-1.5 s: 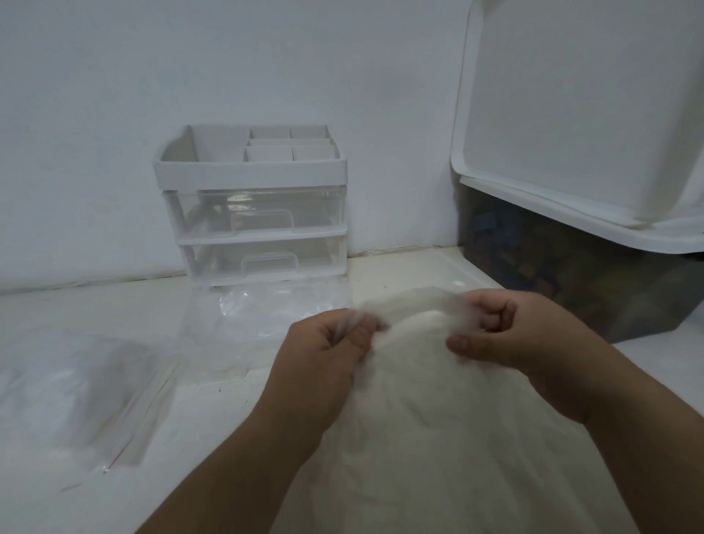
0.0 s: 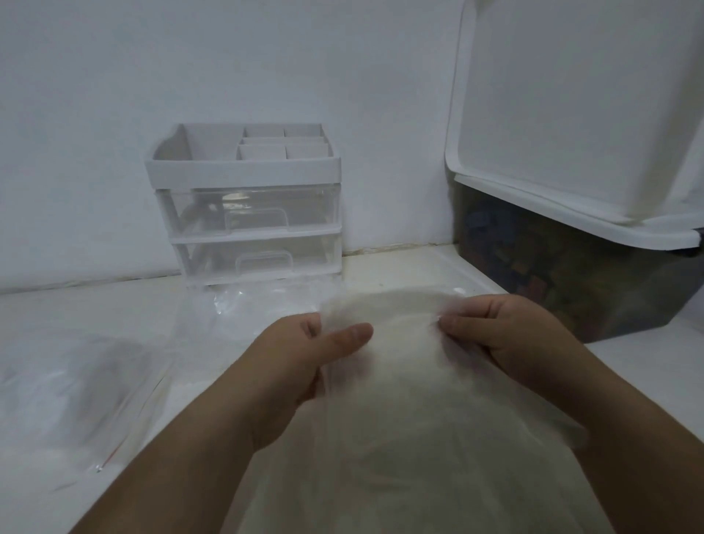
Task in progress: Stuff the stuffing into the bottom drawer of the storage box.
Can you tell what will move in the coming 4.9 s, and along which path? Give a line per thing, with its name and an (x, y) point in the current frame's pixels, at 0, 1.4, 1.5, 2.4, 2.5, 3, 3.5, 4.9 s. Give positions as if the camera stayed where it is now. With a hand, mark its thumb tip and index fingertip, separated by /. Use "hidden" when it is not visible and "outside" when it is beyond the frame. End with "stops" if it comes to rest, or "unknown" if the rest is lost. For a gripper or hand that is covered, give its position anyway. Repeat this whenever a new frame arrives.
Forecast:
thin translucent plastic stuffing: (429, 402) (420, 383) (425, 384) (420, 389) (420, 390) (408, 391) (415, 394) (432, 393)
left hand: (370, 337)/(372, 340) (392, 351)/(392, 374) (402, 351)/(392, 371) (395, 335)/(395, 332) (386, 333)/(392, 327) (387, 335)/(360, 295) (364, 324)/(383, 334) (379, 317)/(407, 318)
right hand: (438, 319)/(431, 337) (467, 290)/(459, 285) (480, 282)/(472, 267) (456, 309)/(427, 315) (495, 285)/(429, 296) (443, 319)/(431, 312) (449, 293)/(437, 323) (439, 343)/(420, 302)

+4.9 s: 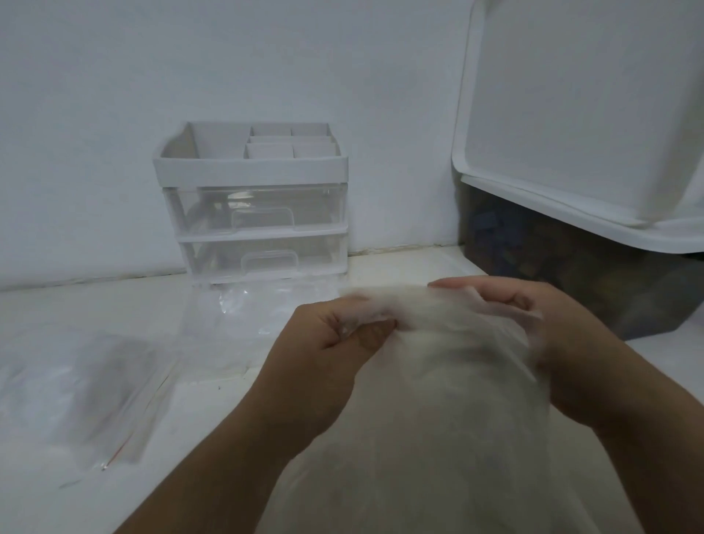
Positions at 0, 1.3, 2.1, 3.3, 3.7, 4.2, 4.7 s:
thin translucent plastic stuffing: (440, 396) (414, 375) (351, 257) (330, 340) (322, 267) (252, 273) (244, 295)
left hand: (387, 318)/(415, 319) (361, 290)/(328, 231) (246, 337)/(251, 274) (314, 280)/(292, 316) (239, 222)/(234, 261) (200, 257)/(203, 285) (212, 279)/(198, 274)
right hand: (447, 345)/(428, 304) (444, 303)/(429, 305) (390, 216)/(383, 232) (330, 301)/(329, 308) (385, 234)/(390, 211) (271, 291)/(263, 275) (267, 337)/(251, 307)

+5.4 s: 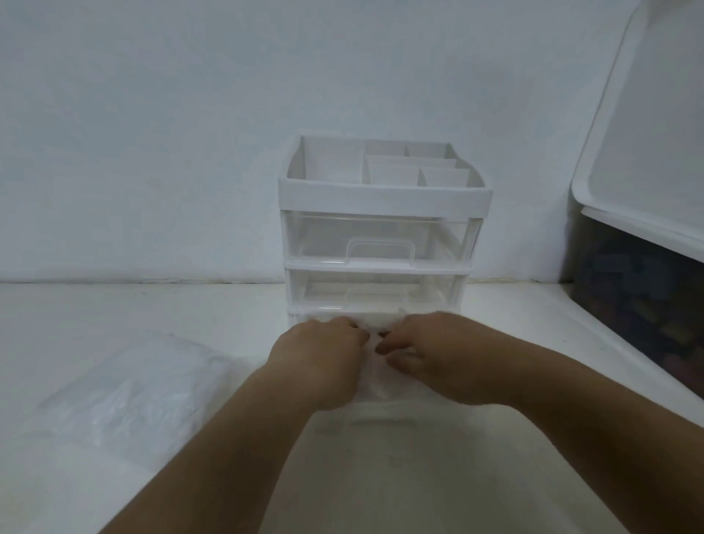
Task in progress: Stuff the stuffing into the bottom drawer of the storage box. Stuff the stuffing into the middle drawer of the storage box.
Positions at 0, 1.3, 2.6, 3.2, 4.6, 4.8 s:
thin translucent plastic stuffing: hidden hidden hidden (208, 480) (484, 461) (530, 460)
clear zip bag of plastic stuffing: (137, 396) (137, 396) (199, 414) (187, 442) (193, 398) (156, 389)
left hand: (352, 368)/(368, 342) (326, 376)/(341, 347) (167, 482)/(200, 339) outside/(204, 409) (147, 500)/(148, 368) outside/(321, 396)
right hand: (383, 350)/(377, 357) (477, 412)/(408, 366) (381, 516)/(351, 508) (287, 511)/(258, 462) (480, 443)/(478, 448) (525, 430)/(526, 439)

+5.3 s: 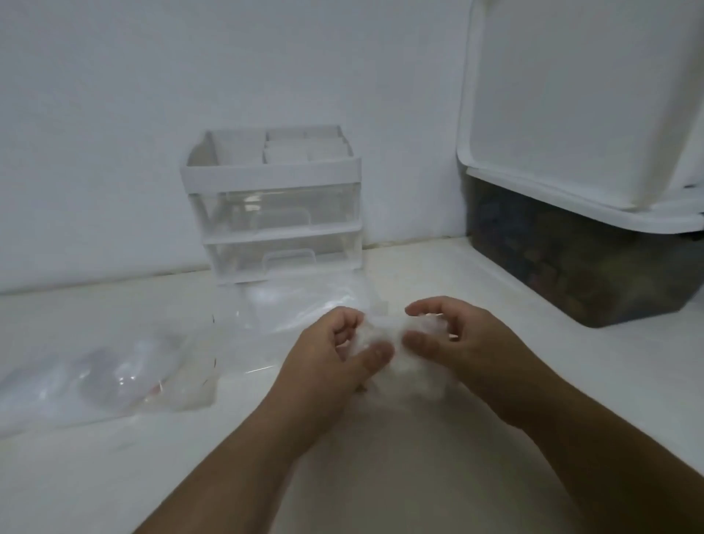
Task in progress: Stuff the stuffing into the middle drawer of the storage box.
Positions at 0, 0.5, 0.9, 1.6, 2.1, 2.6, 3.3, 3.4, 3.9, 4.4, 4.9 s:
thin translucent plastic stuffing: (401, 358) (391, 337) (392, 365) (415, 351) (403, 365) (429, 364) (408, 341) (406, 340) (423, 337) (448, 343) (474, 369)
left hand: (386, 344)/(380, 335) (361, 319)/(346, 329) (363, 315)/(361, 338) (356, 341)/(380, 344) (372, 351)/(376, 333) (393, 357)/(372, 291) (433, 357)/(403, 314) (432, 353)/(404, 316) (387, 309)/(408, 320) (356, 359)/(345, 326) (464, 399)/(463, 374)
right hand: (404, 329)/(402, 310) (396, 365)/(395, 342) (383, 403)/(372, 320) (453, 297)/(443, 314) (420, 320)/(397, 310) (450, 308)/(433, 318) (422, 334)/(413, 287) (414, 358)/(402, 289) (457, 319)/(420, 274) (502, 307)/(476, 280) (510, 299)/(498, 280)

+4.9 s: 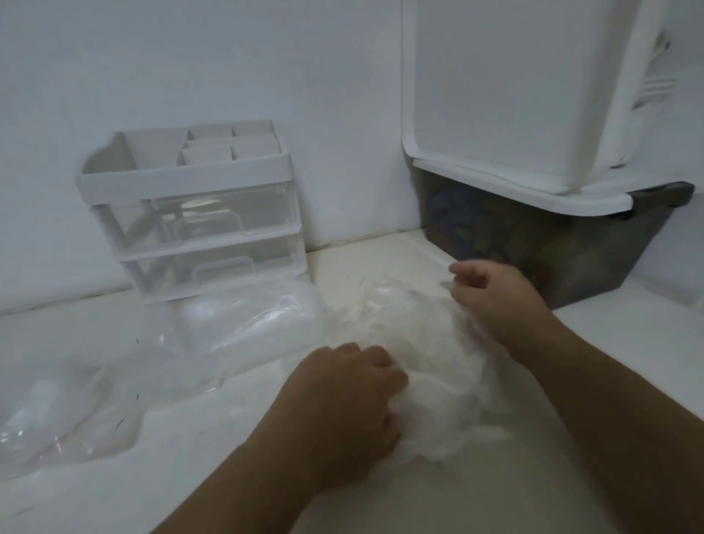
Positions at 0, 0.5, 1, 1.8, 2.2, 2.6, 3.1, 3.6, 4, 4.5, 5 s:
thin translucent plastic stuffing: (424, 369) (411, 387) (405, 392) (413, 383) (389, 383) (360, 367) (396, 397) (407, 384) (411, 361) (399, 383) (390, 388)
left hand: (408, 407)/(412, 376) (389, 430)/(401, 368) (409, 425)/(395, 370) (354, 363)/(368, 366) (335, 320)/(329, 307) (252, 278)/(270, 296) (346, 318)/(347, 329) (367, 320)/(362, 326) (323, 314)/(335, 336) (340, 299)/(354, 318) (270, 290)/(300, 314)
right hand: (458, 290)/(446, 272) (409, 370)/(395, 335) (395, 367)/(375, 321) (398, 302)/(387, 304) (395, 324)/(389, 310) (438, 418)/(380, 363) (385, 349)/(372, 323) (406, 279)/(397, 307) (464, 248)/(434, 271) (422, 266)/(401, 288) (472, 313)/(466, 304)

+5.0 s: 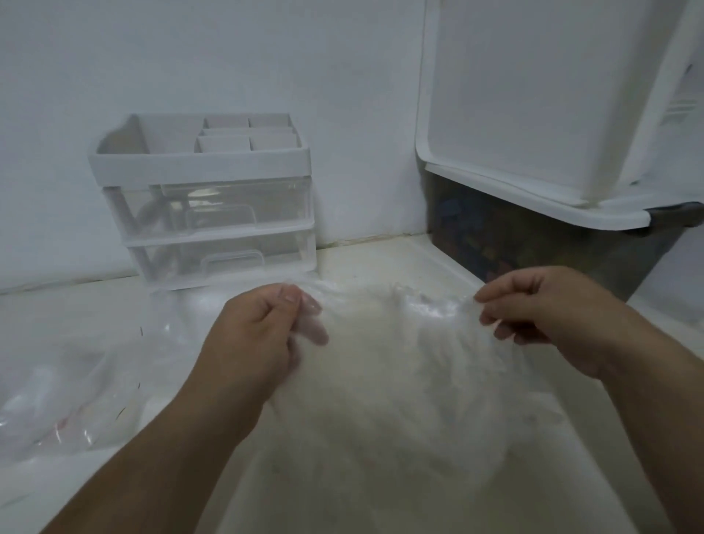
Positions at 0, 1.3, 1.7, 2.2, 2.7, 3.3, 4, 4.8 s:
thin translucent plastic stuffing: (401, 391) (457, 394) (451, 397) (452, 386) (455, 375) (429, 346) (375, 307) (373, 290)
left hand: (285, 285)/(314, 311) (409, 332)/(413, 350) (411, 333)/(412, 351) (410, 311)/(416, 325) (404, 280)/(432, 287) (369, 249)/(396, 259) (316, 213)/(336, 228) (318, 170)/(326, 223)
right hand: (485, 320)/(480, 310) (463, 302)/(464, 306) (455, 319)/(459, 323) (455, 312)/(468, 304) (456, 289)/(450, 292) (466, 251)/(444, 259) (409, 219)/(408, 232) (409, 203)/(400, 206)

